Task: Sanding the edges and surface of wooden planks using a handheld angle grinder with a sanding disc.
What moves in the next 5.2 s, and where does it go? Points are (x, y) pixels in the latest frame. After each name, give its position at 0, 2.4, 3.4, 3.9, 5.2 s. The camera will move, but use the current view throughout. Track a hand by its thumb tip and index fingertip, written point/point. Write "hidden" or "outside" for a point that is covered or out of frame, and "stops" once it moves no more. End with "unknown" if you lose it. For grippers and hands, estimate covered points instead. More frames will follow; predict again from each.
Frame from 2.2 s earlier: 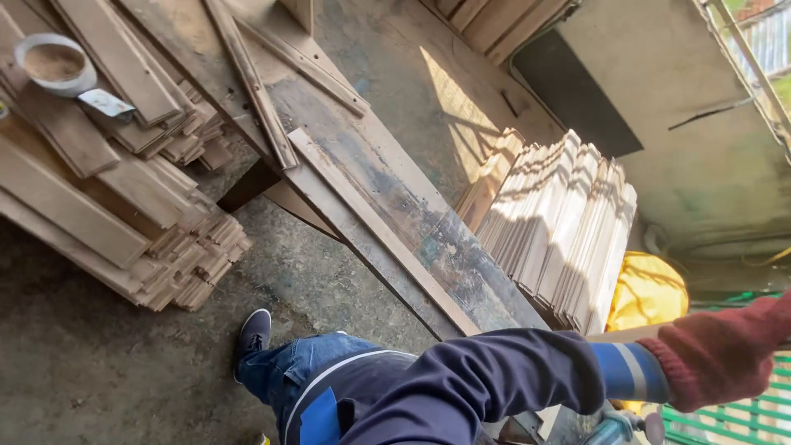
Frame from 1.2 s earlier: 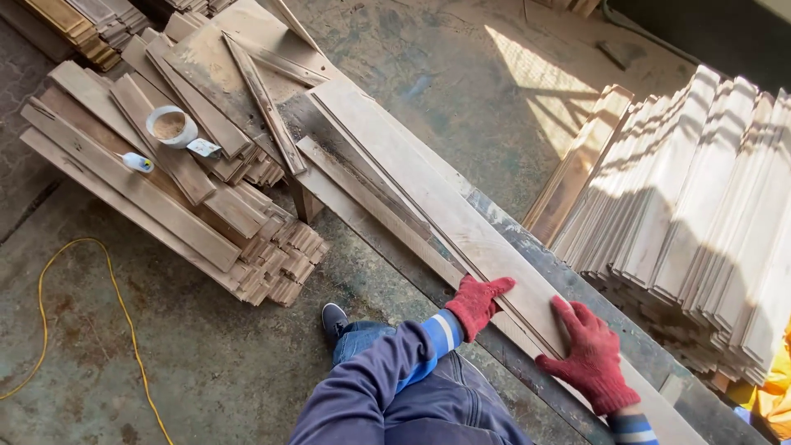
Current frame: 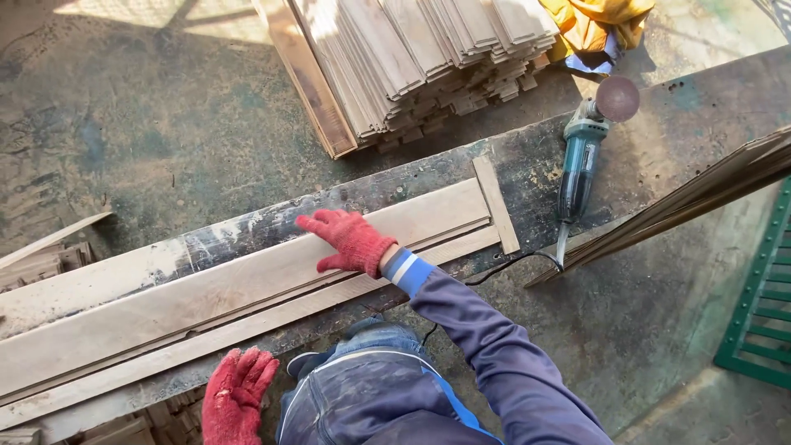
long pale grooved wooden plank: (222, 290) (224, 270) stops
teal angle grinder with sanding disc: (581, 158) (560, 156) (290, 310) (247, 345) (262, 311)
left hand: (223, 367)/(232, 358) (171, 353)/(130, 361) (275, 364)/(277, 313) (218, 359)/(234, 318) (267, 336)/(268, 317)
right hand: (322, 277)/(296, 222) (530, 183)/(565, 178) (292, 400)/(288, 339) (206, 437)/(242, 377) (252, 408)/(284, 360)

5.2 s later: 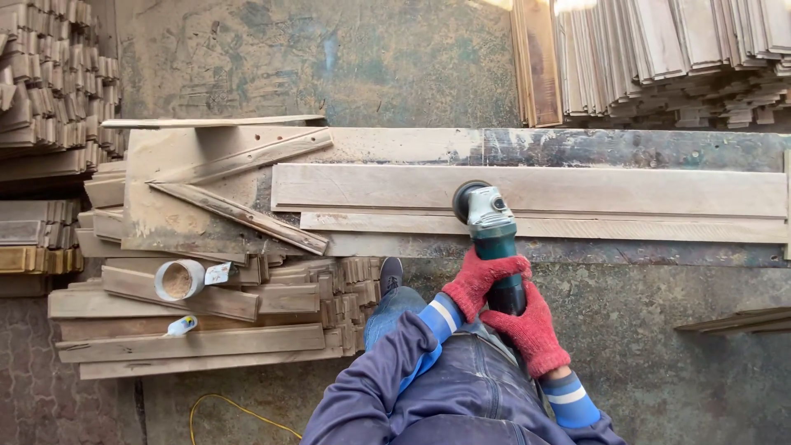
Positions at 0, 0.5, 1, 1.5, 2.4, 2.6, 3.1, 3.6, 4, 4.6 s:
teal angle grinder with sanding disc: (494, 244) (507, 235) (476, 225) (411, 222) (322, 222) (357, 216) (496, 218) (459, 217) (339, 217) (342, 218)
left hand: (528, 262)/(516, 248) (534, 263)/(519, 242) (503, 248)/(490, 230) (441, 239)/(430, 227) (351, 222)/(348, 221) (382, 222)/(376, 218) (530, 242)/(511, 225) (495, 234)/(477, 222) (361, 221)/(357, 217) (359, 223)/(355, 219)
right hand: (478, 319)/(503, 293) (471, 294)/(499, 292) (448, 285)/(476, 280) (387, 287)/(420, 271) (314, 284)/(348, 255) (351, 282)/(382, 256) (466, 285)/(496, 274) (441, 284)/(470, 269) (343, 281)/(371, 251) (339, 292)/(370, 263)

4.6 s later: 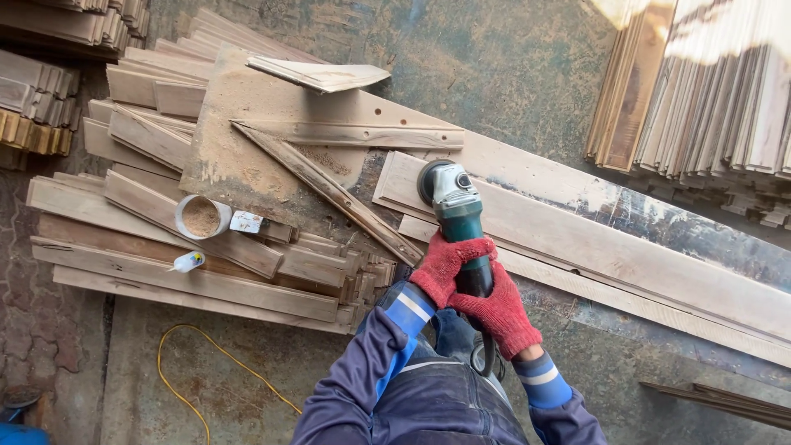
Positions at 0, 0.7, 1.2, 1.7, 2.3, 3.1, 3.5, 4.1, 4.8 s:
teal angle grinder with sanding disc: (461, 221) (526, 248) (429, 213) (531, 242) (606, 278) (465, 219) (609, 273) (626, 295) (463, 234)
left hand: (492, 242)/(473, 227) (563, 275)/(539, 254) (465, 226)/(449, 217) (561, 266)/(540, 249) (636, 316)/(611, 290) (496, 257)/(476, 235) (613, 319)/(594, 284) (627, 342)/(606, 302) (493, 277)/(477, 247)
right hand: (437, 302)/(467, 275) (486, 319)/(517, 301) (419, 290)/(450, 261) (497, 314)/(524, 293) (555, 330)/(579, 328) (441, 290)/(470, 260) (564, 330)/(580, 322) (582, 345)/(591, 344) (435, 303)/(464, 274)

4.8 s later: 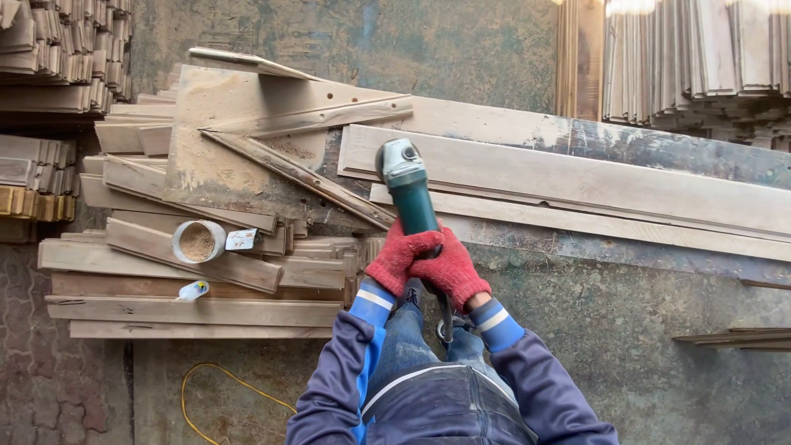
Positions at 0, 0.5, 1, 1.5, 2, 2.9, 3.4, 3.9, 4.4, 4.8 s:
teal angle grinder with sanding disc: (412, 198) (424, 199) (455, 207) (372, 188) (405, 196) (527, 211) (389, 191) (399, 181) (383, 177) (548, 199)
left hand: (448, 231)/(432, 211) (456, 229)/(439, 208) (489, 248)/(471, 221) (410, 218)/(396, 203) (441, 228)/(427, 208) (557, 264)/(533, 232) (427, 223)/(411, 208) (433, 209)/(417, 195) (424, 207)/(408, 193) (563, 243)/(543, 217)
right hand: (397, 267)/(424, 238) (402, 268)/(430, 240) (429, 274)/(458, 253) (362, 261)/(393, 227) (390, 264)/(419, 234) (499, 281)/(514, 273) (375, 255)/(404, 223) (374, 253)/(406, 226) (377, 248)/(404, 223) (516, 262)/(530, 255)

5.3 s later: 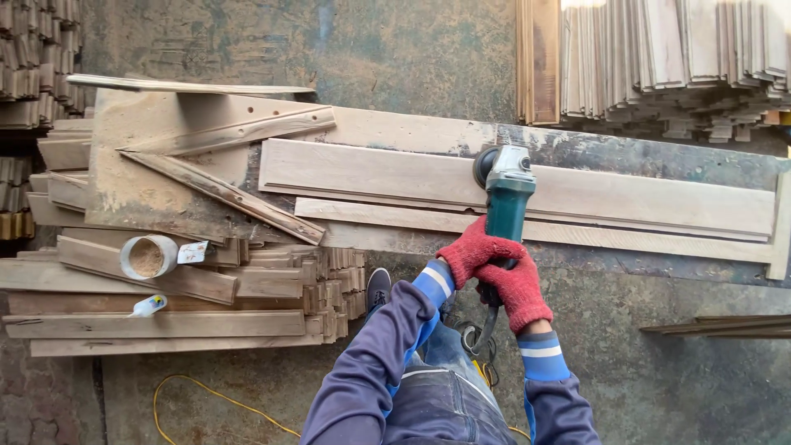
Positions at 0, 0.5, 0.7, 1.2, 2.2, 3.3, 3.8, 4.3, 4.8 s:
teal angle grinder with sanding disc: (507, 205) (360, 190) (307, 189) (368, 182) (444, 198) (341, 186) (308, 185) (514, 207) (521, 214)
left hand: (528, 250)/(510, 223) (395, 225)/(385, 205) (349, 216)/(339, 199) (400, 210)/(392, 195) (470, 238)/(457, 215) (371, 211)/(364, 198) (347, 206)/(340, 198) (530, 241)/(516, 222) (545, 252)/(526, 229)
right hand: (476, 264)/(489, 265) (339, 267)/(353, 249) (283, 265)/(320, 236) (338, 257)/(368, 227) (411, 266)/(434, 257) (315, 260)/(348, 228) (298, 262)/(330, 225) (473, 273)/(495, 263) (477, 277)/(501, 268)

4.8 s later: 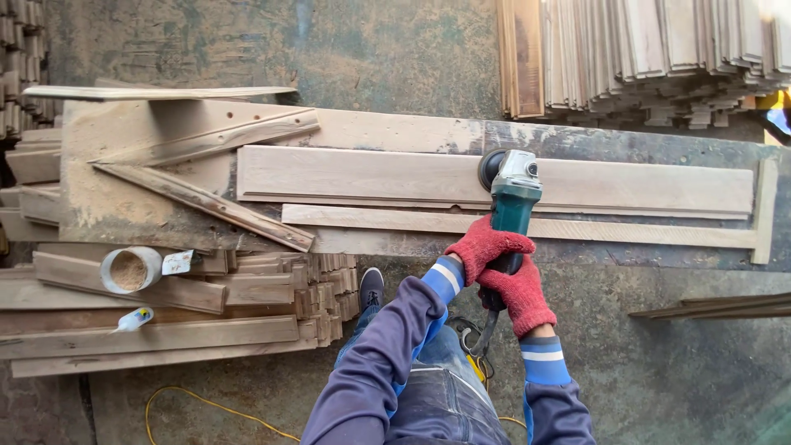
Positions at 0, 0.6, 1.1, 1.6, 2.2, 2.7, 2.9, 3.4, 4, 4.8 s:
long pale grooved wooden plank: (497, 183) (497, 183) (497, 183) (497, 183) (497, 183) (450, 151) (467, 150) (503, 161) (478, 185) (478, 185)
teal angle grinder with sanding disc: (512, 210) (360, 201) (270, 206) (410, 203) (521, 230) (673, 331) (710, 396) outside (713, 350) (433, 213)
left hand: (537, 248)/(518, 225) (390, 229)/(380, 214) (309, 225)/(303, 215) (434, 233)/(423, 215) (540, 274)/(518, 242) (563, 151)/(555, 123) (624, 128)/(612, 106) (703, 177)/(692, 148) (717, 265)/(689, 214) (454, 255)/(447, 235)
right hand: (470, 275)/(494, 265) (343, 279)/(374, 248) (264, 287)/(296, 245) (381, 279)/(410, 253) (474, 297)/(494, 284) (603, 362)/(615, 332) (636, 407)/(649, 384) (659, 438)/(672, 422) (650, 379)/(657, 353) (432, 294)/(436, 275)

